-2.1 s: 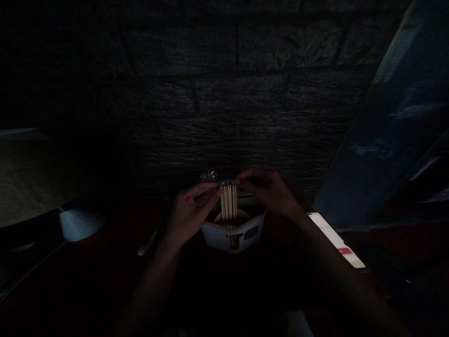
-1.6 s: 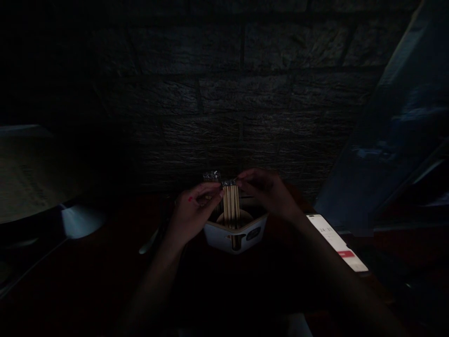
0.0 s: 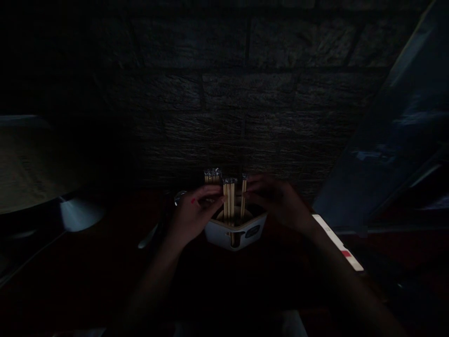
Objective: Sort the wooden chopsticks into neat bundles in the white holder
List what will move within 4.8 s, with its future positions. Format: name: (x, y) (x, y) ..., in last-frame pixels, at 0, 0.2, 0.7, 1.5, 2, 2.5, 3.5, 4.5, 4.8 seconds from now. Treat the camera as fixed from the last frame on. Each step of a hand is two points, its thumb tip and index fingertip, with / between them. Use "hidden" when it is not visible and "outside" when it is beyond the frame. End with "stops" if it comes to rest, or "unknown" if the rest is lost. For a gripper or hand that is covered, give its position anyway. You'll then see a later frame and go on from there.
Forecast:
left hand: (225, 196)/(224, 189) (220, 192)/(220, 188) (231, 198)/(232, 189) (232, 199)/(235, 195) (233, 199)/(234, 200) (236, 200)/(237, 195) (230, 200)/(230, 201) (233, 204)/(235, 197) (232, 204)/(235, 198)
right hand: (245, 196)/(244, 186) (247, 194)/(246, 177) (231, 199)/(235, 175) (233, 195)/(233, 185) (236, 197)/(232, 187) (240, 201)/(236, 191) (236, 200)/(230, 188) (237, 201)/(235, 200) (237, 201)/(231, 195)

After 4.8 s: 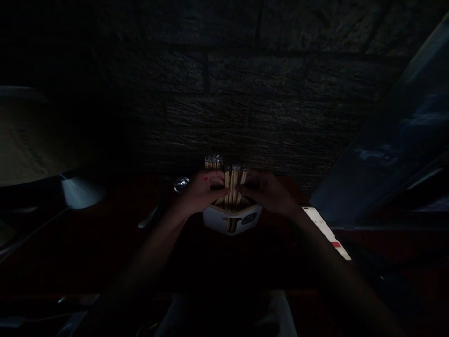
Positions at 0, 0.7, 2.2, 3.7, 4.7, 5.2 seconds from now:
left hand: (231, 192)/(234, 186) (225, 193)/(223, 183) (227, 187)/(229, 183) stops
right hand: (236, 189)/(231, 182) (234, 192)/(232, 186) (239, 188)/(234, 181) (244, 185)/(239, 178) (241, 187)/(237, 181) (241, 189)/(238, 183)

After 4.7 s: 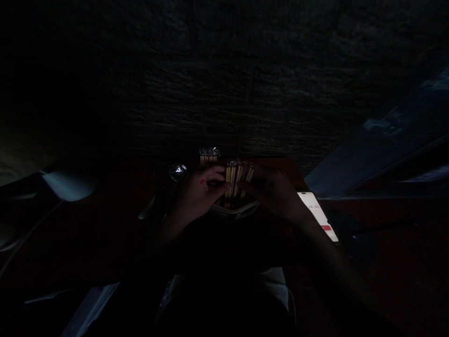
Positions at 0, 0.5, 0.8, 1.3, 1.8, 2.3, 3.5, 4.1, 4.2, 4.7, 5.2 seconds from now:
right hand: (241, 184)/(236, 176) (240, 185)/(237, 178) (240, 188)/(238, 178) (247, 190)/(241, 184) (245, 185)/(242, 181) (246, 184)/(243, 182) (245, 185)/(239, 178) (244, 187)/(237, 181) (244, 188)/(237, 178) (241, 187)/(235, 180) (240, 187)/(233, 180)

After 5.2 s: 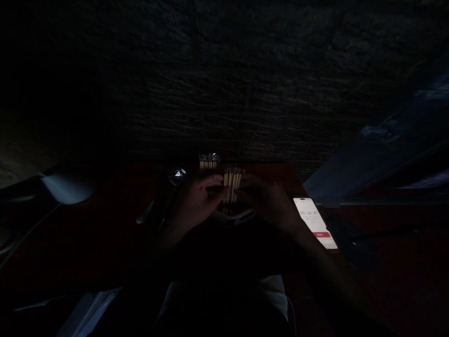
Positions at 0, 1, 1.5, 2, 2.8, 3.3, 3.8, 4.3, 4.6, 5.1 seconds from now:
left hand: (230, 188)/(232, 182) (231, 189)/(233, 183) (232, 189)/(233, 183) (233, 190)/(232, 179) (192, 200)/(192, 195) (199, 204)/(199, 196) (221, 187)/(219, 180) (224, 186)/(222, 179) (223, 186)/(223, 182) (223, 184)/(225, 182)
right hand: (239, 193)/(232, 186) (238, 193)/(233, 187) (238, 195)/(232, 185) (240, 196)/(234, 183) (262, 199)/(261, 189) (258, 198)/(257, 183) (244, 184)/(234, 162) (238, 182)/(226, 156) (233, 181)/(223, 161) (231, 178)/(222, 163)

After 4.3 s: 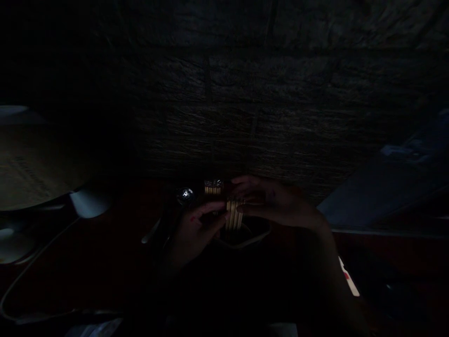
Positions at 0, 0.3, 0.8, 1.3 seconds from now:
right hand: (240, 213)/(230, 185) (235, 211)/(227, 189) (234, 208)/(226, 192) (234, 212)/(225, 195)

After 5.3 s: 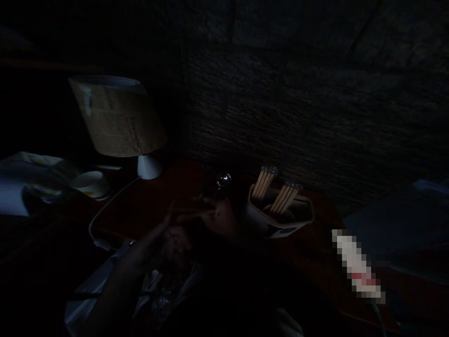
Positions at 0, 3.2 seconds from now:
bundle of plain wooden chopsticks: (191, 214) (210, 214)
left hand: (180, 221)/(192, 238) (222, 223)/(228, 229)

